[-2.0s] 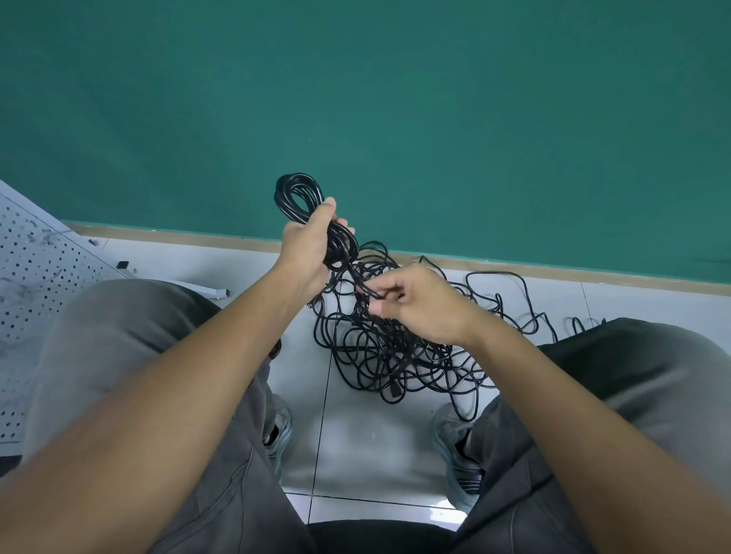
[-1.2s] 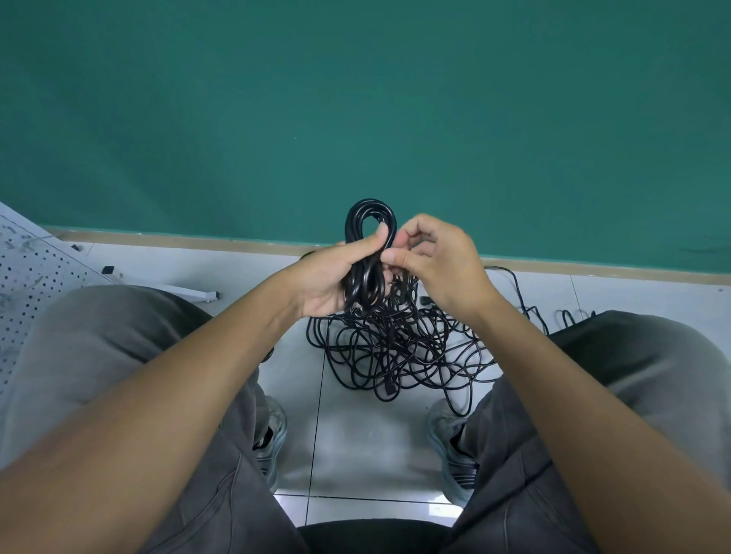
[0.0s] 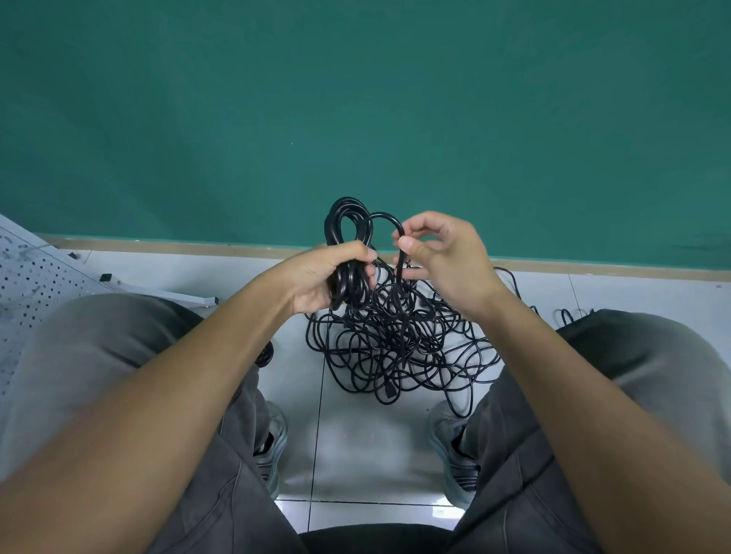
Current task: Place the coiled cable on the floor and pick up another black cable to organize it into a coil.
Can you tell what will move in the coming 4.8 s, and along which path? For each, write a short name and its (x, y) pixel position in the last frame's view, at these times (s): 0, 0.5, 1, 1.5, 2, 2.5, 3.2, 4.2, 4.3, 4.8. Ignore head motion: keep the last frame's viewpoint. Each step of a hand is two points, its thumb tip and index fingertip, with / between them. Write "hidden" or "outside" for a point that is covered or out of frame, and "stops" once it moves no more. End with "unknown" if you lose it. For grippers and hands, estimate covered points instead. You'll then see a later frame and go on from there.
long black cable: (348, 244) (373, 252) (365, 251) (321, 228) (285, 221) (350, 240) (355, 230) (357, 172) (359, 173) (329, 155)
left hand: (378, 260)/(376, 265) (401, 266)/(411, 269) (391, 245)/(384, 260) (338, 210)/(340, 225) (303, 205)/(307, 218) (379, 238)/(380, 260) (384, 240)/(380, 247) (388, 177)/(399, 171) (392, 180)/(401, 178) (355, 141)/(357, 161)
right hand: (403, 241)/(398, 241) (406, 230)/(400, 226) (401, 219)/(388, 238) (382, 235)/(344, 278) (365, 311)/(349, 290) (381, 259)/(388, 246) (399, 254)/(399, 250) (390, 142)/(391, 136) (390, 145)/(392, 143) (393, 158)/(354, 190)

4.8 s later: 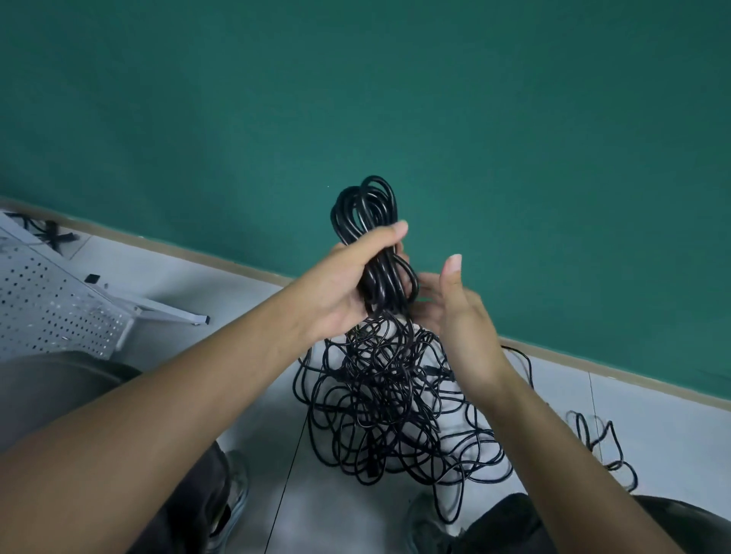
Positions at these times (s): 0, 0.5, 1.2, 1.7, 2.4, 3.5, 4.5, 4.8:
long black cable: (375, 240) (332, 227) (395, 293) (394, 297) (381, 280) (411, 300) (356, 246) (382, 270)
left hand: (411, 231)/(406, 254) (370, 209)/(361, 232) (431, 290)/(426, 315) (429, 323)/(427, 328) (404, 306)/(408, 312) (451, 307)/(439, 328) (397, 235)/(392, 262) (424, 267)/(409, 301)
right hand: (451, 260)/(393, 280) (396, 292)/(376, 350) (405, 316)/(444, 297) (417, 331)/(419, 317) (448, 283)/(452, 278) (441, 262)/(447, 265) (388, 333)/(370, 318) (402, 313)/(431, 297)

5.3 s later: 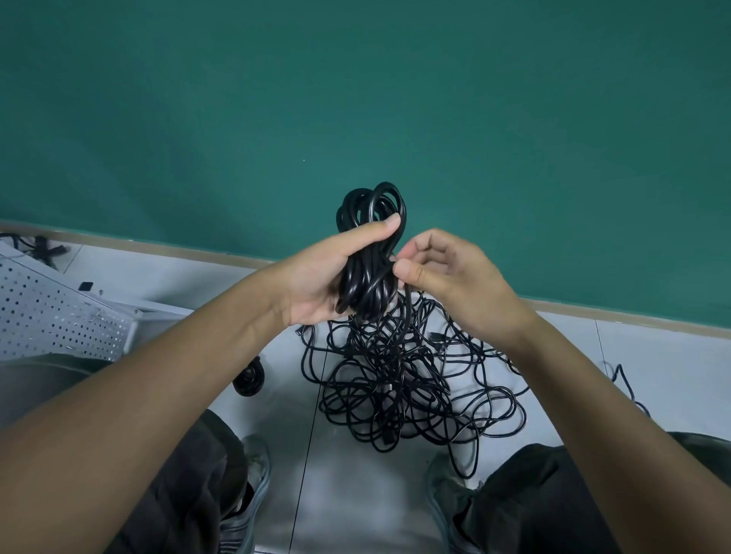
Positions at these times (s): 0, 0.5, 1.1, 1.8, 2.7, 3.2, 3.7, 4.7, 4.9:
long black cable: (370, 248) (377, 264) (359, 236) (369, 245) (384, 251) (323, 202) (319, 207) (369, 255) (362, 240)
left hand: (405, 224)/(402, 275) (418, 264)/(416, 287) (387, 241)/(388, 252) (403, 265)/(402, 268) (425, 265)/(432, 257) (356, 191)/(356, 206) (358, 207)/(349, 229) (401, 265)/(402, 278) (394, 249)/(389, 260)
right hand: (394, 268)/(397, 266) (400, 261)/(415, 259) (404, 291)/(402, 295) (432, 230)/(423, 224) (438, 201)/(414, 213) (402, 246)/(345, 292) (366, 294)/(350, 268) (394, 264)/(402, 261) (388, 286)/(383, 289)

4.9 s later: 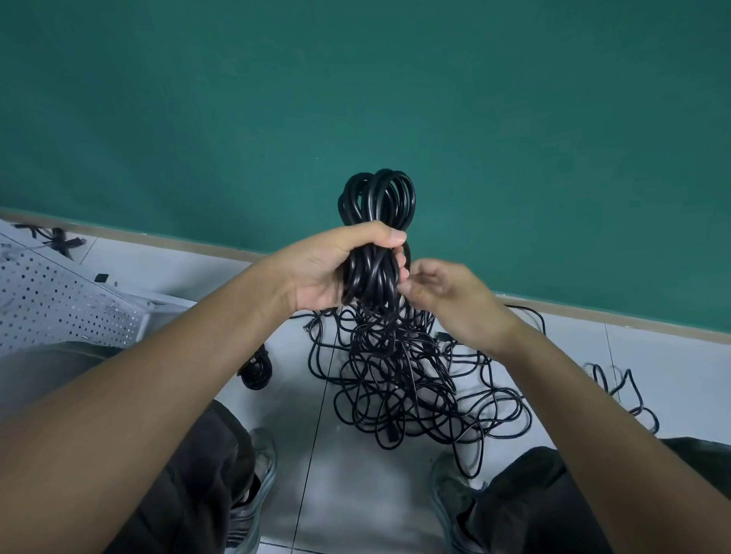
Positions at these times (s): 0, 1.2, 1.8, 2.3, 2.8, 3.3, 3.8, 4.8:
long black cable: (375, 238) (391, 254) (352, 217) (326, 215) (365, 237) (386, 254) (382, 237) (399, 254)
left hand: (408, 248)/(402, 259) (412, 275)/(420, 273) (376, 216)/(382, 223) (351, 215)/(352, 221) (389, 247)/(390, 255) (422, 277)/(423, 286) (408, 264)/(422, 261) (431, 274)/(436, 263)
right hand: (399, 284)/(394, 287) (433, 226)/(445, 220) (414, 253)/(344, 286) (366, 327)/(362, 321) (394, 265)/(417, 246) (393, 275)/(429, 261) (416, 278)/(411, 276) (441, 225)/(449, 227)

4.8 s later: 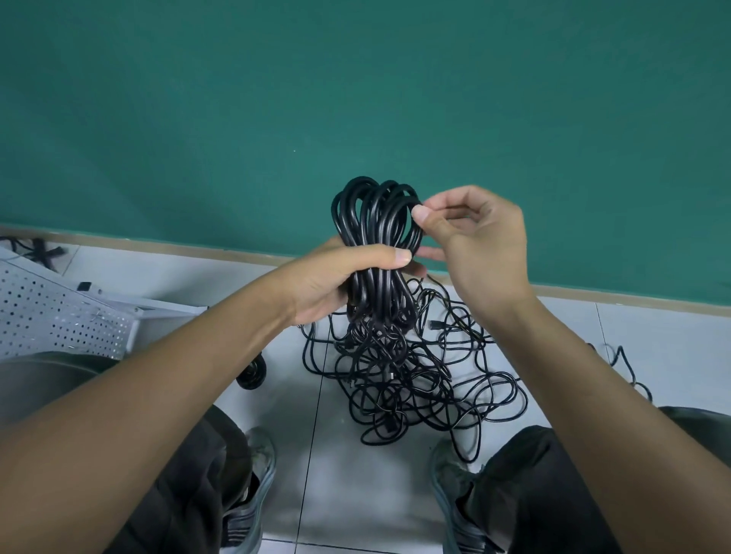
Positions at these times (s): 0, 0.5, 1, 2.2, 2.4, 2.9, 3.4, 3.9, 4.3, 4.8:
long black cable: (377, 243) (382, 254) (389, 267) (401, 267) (402, 264) (374, 224) (292, 180) (352, 217) (374, 243) (354, 219)
left hand: (410, 262)/(417, 251) (410, 294)/(415, 265) (420, 307)/(403, 294) (439, 296)/(415, 283) (440, 292)/(419, 282) (406, 236)/(405, 237) (332, 182)/(316, 183) (390, 232)/(369, 230) (413, 260)/(410, 248) (386, 240)/(384, 237)
right hand: (418, 211)/(426, 213) (446, 171)/(393, 182) (425, 191)/(372, 207) (408, 221)/(384, 189) (405, 217)/(385, 187) (449, 183)/(405, 212) (349, 272)/(332, 319) (404, 244)/(415, 235) (399, 247)/(418, 246) (412, 247)/(407, 243)

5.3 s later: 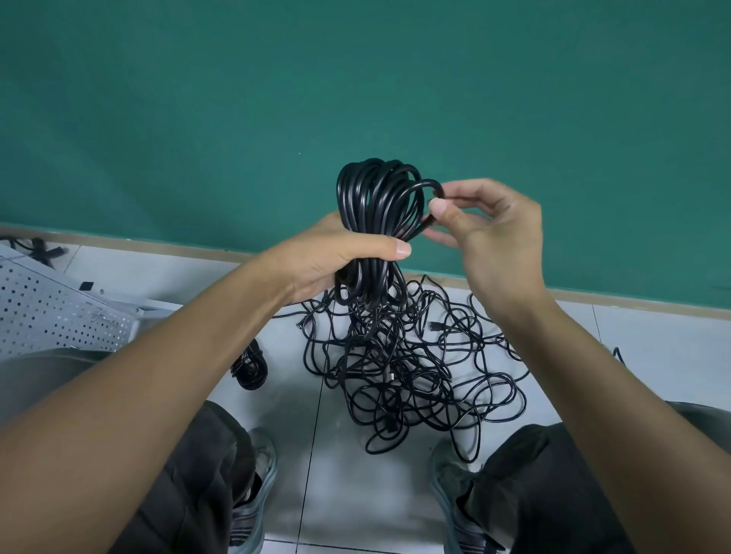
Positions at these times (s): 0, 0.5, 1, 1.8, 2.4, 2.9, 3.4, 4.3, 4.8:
long black cable: (377, 228) (380, 234) (352, 207) (357, 218) (379, 234) (360, 217) (372, 242) (388, 251) (374, 224)
left hand: (408, 257)/(411, 226) (408, 256)/(419, 231) (381, 200)/(386, 210) (398, 229)/(384, 231) (423, 247)/(431, 254) (397, 237)/(393, 230) (401, 273)/(382, 257) (426, 280)/(418, 247) (409, 238)/(405, 228)
right hand: (436, 207)/(439, 198) (436, 206)/(420, 208) (426, 223)/(357, 256) (392, 251)/(397, 237) (400, 239)/(425, 232) (401, 268)/(399, 265) (450, 212)/(422, 203) (432, 199)/(435, 205) (441, 206)/(375, 235)

